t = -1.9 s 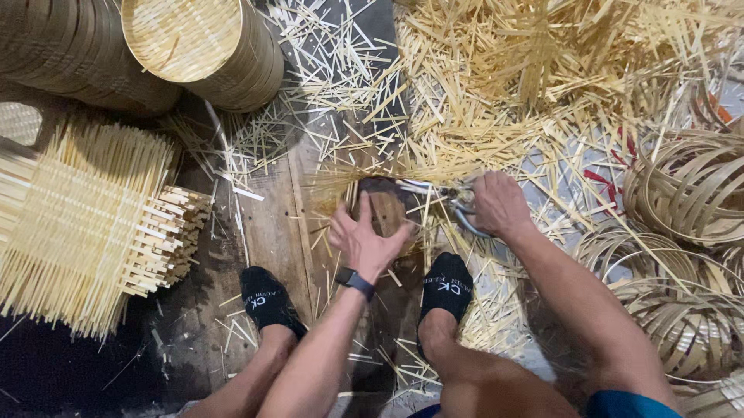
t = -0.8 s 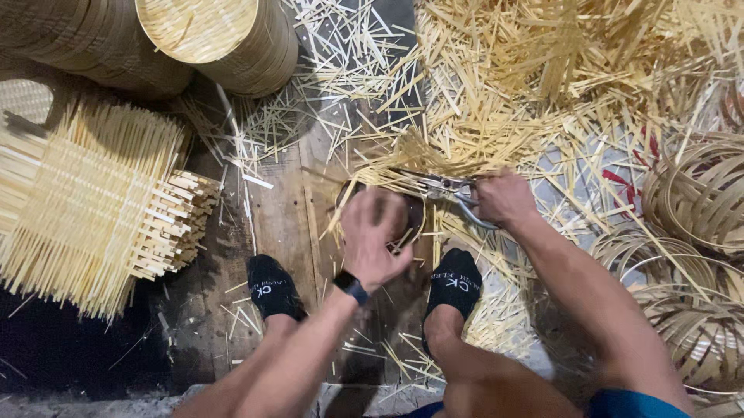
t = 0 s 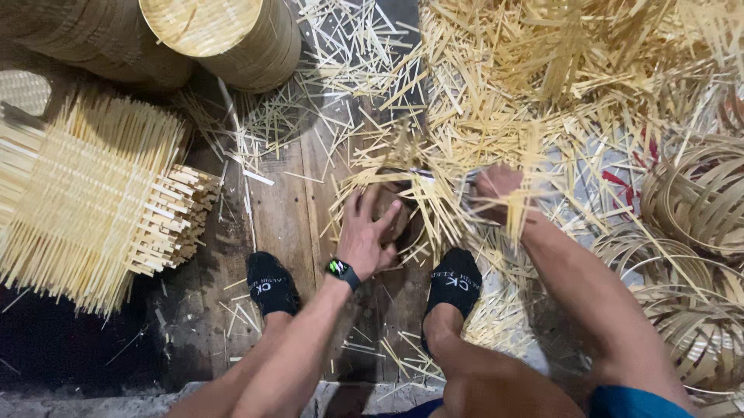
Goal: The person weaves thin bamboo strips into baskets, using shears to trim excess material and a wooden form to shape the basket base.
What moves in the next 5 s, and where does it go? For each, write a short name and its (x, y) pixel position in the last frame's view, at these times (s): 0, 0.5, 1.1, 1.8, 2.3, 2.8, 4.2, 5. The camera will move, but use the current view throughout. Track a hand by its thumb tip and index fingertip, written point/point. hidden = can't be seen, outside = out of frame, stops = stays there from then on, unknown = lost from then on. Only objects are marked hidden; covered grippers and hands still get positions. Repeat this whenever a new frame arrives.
metal shears: (458, 186) (459, 190) (447, 198) (498, 151) (532, 177) (519, 183) stops
dark round wooden form: (386, 211) (377, 212) (390, 216) (385, 222) (391, 219) (393, 227) (393, 203) (452, 237)
round woven bamboo basket: (384, 214) (377, 215) (389, 218) (385, 224) (391, 220) (392, 228) (391, 202) (359, 208)
left hand: (389, 248)/(399, 203) (400, 229)/(379, 192) (409, 241)/(405, 204) (392, 255)/(399, 216) (385, 176)/(379, 174) (406, 180)/(400, 177) (360, 226)/(359, 217) (318, 222)/(315, 216)
right hand: (473, 196)/(487, 197) (463, 194)/(488, 185) (477, 202)/(481, 192) (497, 163)/(507, 165) (520, 213)/(554, 198) (430, 217)/(434, 225) (426, 222)/(433, 227) (492, 231)/(466, 226)

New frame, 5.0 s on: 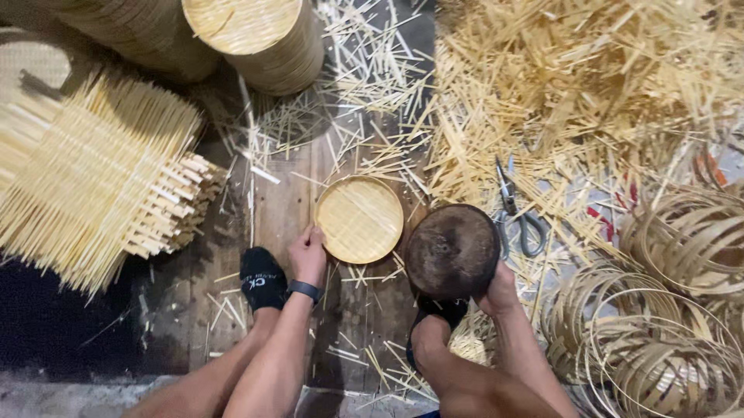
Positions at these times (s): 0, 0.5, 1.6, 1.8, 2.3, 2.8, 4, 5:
dark round wooden form: (452, 251) (416, 240) (380, 225) (375, 215) (375, 215) hidden hidden hidden
round woven bamboo basket: (359, 219) (335, 179) outside stops
woven bamboo basket mat: (93, 174) (93, 174) (93, 174) (70, 173) (49, 165) (387, 205) (382, 197) (371, 187)
left hand: (318, 228)/(315, 223) (311, 218)/(325, 209) (234, 121)/(200, 69) (181, 226)/(127, 177) (107, 183)/(101, 198) (389, 298)/(390, 277) (370, 241)/(367, 207) (378, 253)/(386, 212)
right hand: (488, 250)/(464, 244) (441, 249)/(428, 246) (414, 242)/(408, 250) (401, 243)/(396, 258) (417, 248)/(405, 256) (483, 229)/(466, 231) (410, 235)/(427, 217) outside

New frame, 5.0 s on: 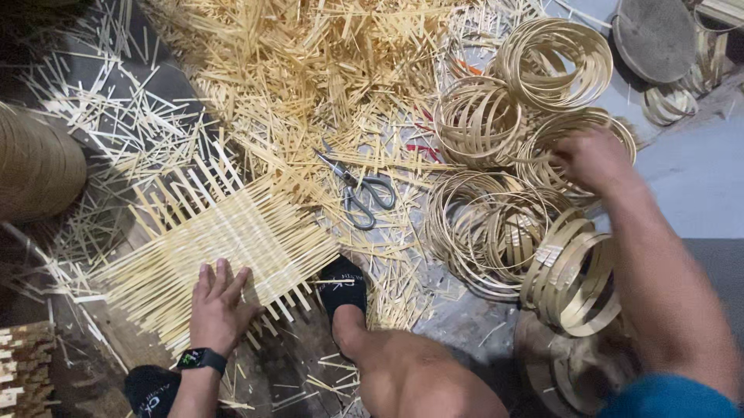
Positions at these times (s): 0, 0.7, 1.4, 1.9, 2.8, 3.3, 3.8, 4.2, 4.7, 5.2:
woven bamboo basket mat: (221, 255) (241, 249) (241, 249) (241, 249) (241, 249) (241, 249) (241, 249) (241, 249) (248, 251) (245, 270)
thin bamboo hoop: (578, 157) (324, 213) (231, 354) (250, 322) (232, 269) (245, 256) (257, 246) (254, 250) (253, 261) (245, 271)
left hand: (264, 309)/(246, 268) (231, 242)/(270, 221) (130, 265)/(183, 302) (141, 287)/(198, 291) (180, 289)/(172, 285) (199, 282)/(194, 280) (216, 265)/(205, 265) (208, 266)/(201, 265) (220, 229)/(222, 220) (213, 225)/(217, 224)
right hand: (557, 162)/(553, 151) (380, 157)/(372, 166) (205, 328)/(198, 312) (212, 279)/(217, 244) (265, 238)/(270, 227) (281, 228)/(281, 220) (295, 222)/(298, 214) (289, 221)/(291, 214) (247, 321)/(230, 285) (233, 226)/(234, 225)

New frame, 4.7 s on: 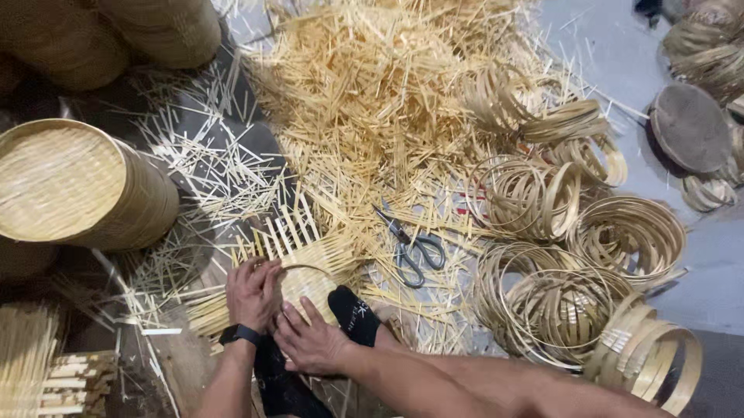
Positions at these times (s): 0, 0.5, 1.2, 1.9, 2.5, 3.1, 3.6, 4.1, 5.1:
metal shears: (408, 244) (408, 244) (408, 244) (396, 247) (432, 309) (410, 212) (362, 302) (364, 274) (344, 274)
dark round wooden form: hidden hidden hidden (295, 309) (279, 318) (283, 307) (291, 303) (293, 304) (302, 309)
woven bamboo basket mat: (296, 296) (292, 315) (284, 309) (290, 314) (278, 322) (281, 310) (289, 306) (290, 307) (299, 312)
thin bamboo hoop: (300, 307) (292, 316) (284, 309) hidden hidden hidden hidden hidden hidden
left hand: (275, 273)/(277, 264) (267, 268)/(269, 267) (289, 289)/(262, 263) (299, 320)/(278, 293) (312, 308)/(281, 286) (318, 301)/(254, 300) (326, 300)/(270, 288) (328, 305)/(274, 286) (319, 342)/(305, 285)
right hand: (288, 367)/(276, 329) (289, 272)/(288, 271) (368, 214)/(376, 217) (403, 270)/(411, 261) (424, 321)/(435, 320) (400, 210)/(421, 216) (364, 309)/(372, 290) (371, 288)/(383, 261) (356, 267)/(362, 257)

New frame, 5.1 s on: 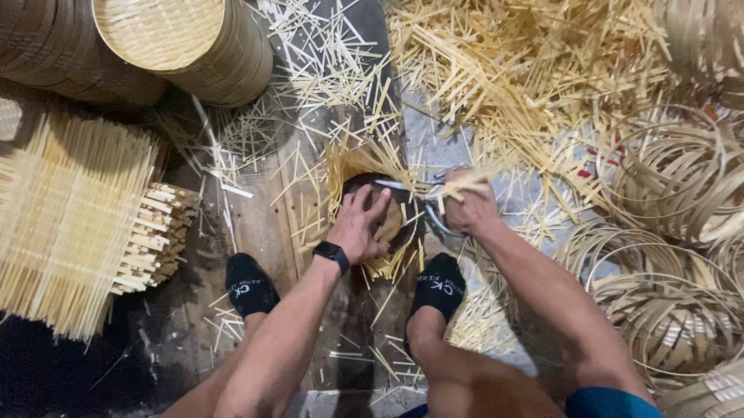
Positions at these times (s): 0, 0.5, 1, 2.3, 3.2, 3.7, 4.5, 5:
metal shears: (430, 195) (433, 195) (448, 196) (428, 197) (445, 210) (571, 244) (490, 191) (490, 191)
dark round wooden form: (378, 214) (375, 214) (369, 220) (367, 220) (364, 226) (373, 214) (374, 227) (371, 228)
woven bamboo basket mat: (374, 215) (372, 215) (365, 220) (367, 220) (364, 226) (373, 215) (374, 227) (371, 229)
left hand: (385, 250)/(389, 191) (388, 244)/(379, 193) (395, 232)/(360, 198) (383, 243)/(350, 191) (377, 260)/(390, 210) (365, 208)/(331, 183) (384, 194)/(376, 178) (358, 182)/(347, 175)
right hand: (446, 193)/(456, 184) (449, 207)/(458, 190) (452, 205)/(466, 185) (452, 194)/(458, 191) (453, 205)/(455, 201) (562, 262)/(578, 271) (425, 229)/(433, 216) (409, 225)/(412, 227)

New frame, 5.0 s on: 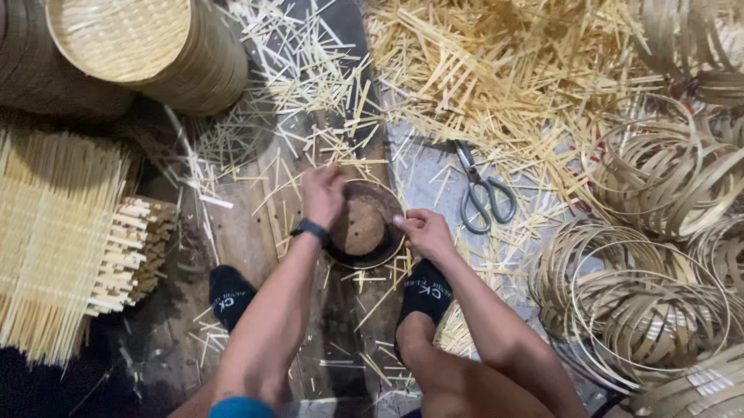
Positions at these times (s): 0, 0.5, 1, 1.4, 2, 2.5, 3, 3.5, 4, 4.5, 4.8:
dark round wooden form: (362, 225) (367, 228) (357, 212) (379, 228) (431, 238) (355, 238) (338, 227) (322, 230) stops
woven bamboo basket mat: (362, 225) (368, 229) (359, 210) (372, 216) (325, 212) (271, 96) outside (115, 13) stops
thin bamboo hoop: (362, 225) (368, 229) (359, 210) (372, 216) (325, 212) (271, 96) outside (115, 13) stops
woven bamboo basket mat: (49, 236) (49, 236) (49, 236) (49, 236) (49, 236) (49, 236) (49, 236) (39, 222) (44, 234) (101, 240) (132, 231)
left hand: (347, 179)/(335, 172) (334, 211)/(327, 208) (343, 234)/(344, 235) (363, 235)/(359, 209) (295, 240)/(293, 232) (260, 159)/(270, 161) (148, 70)/(160, 59) (122, 250)/(103, 220) (94, 240)/(101, 230) (155, 255)/(155, 245) (141, 235)/(139, 228)
right hand: (399, 221)/(403, 223) (412, 219)/(412, 221) (398, 227)/(398, 231) (377, 233)/(395, 217) (464, 240)/(451, 227) (391, 258)/(387, 249) (386, 255)/(384, 257) (375, 240)/(372, 254) (384, 259)/(377, 266) (393, 246)/(384, 252) (399, 239)/(385, 245)

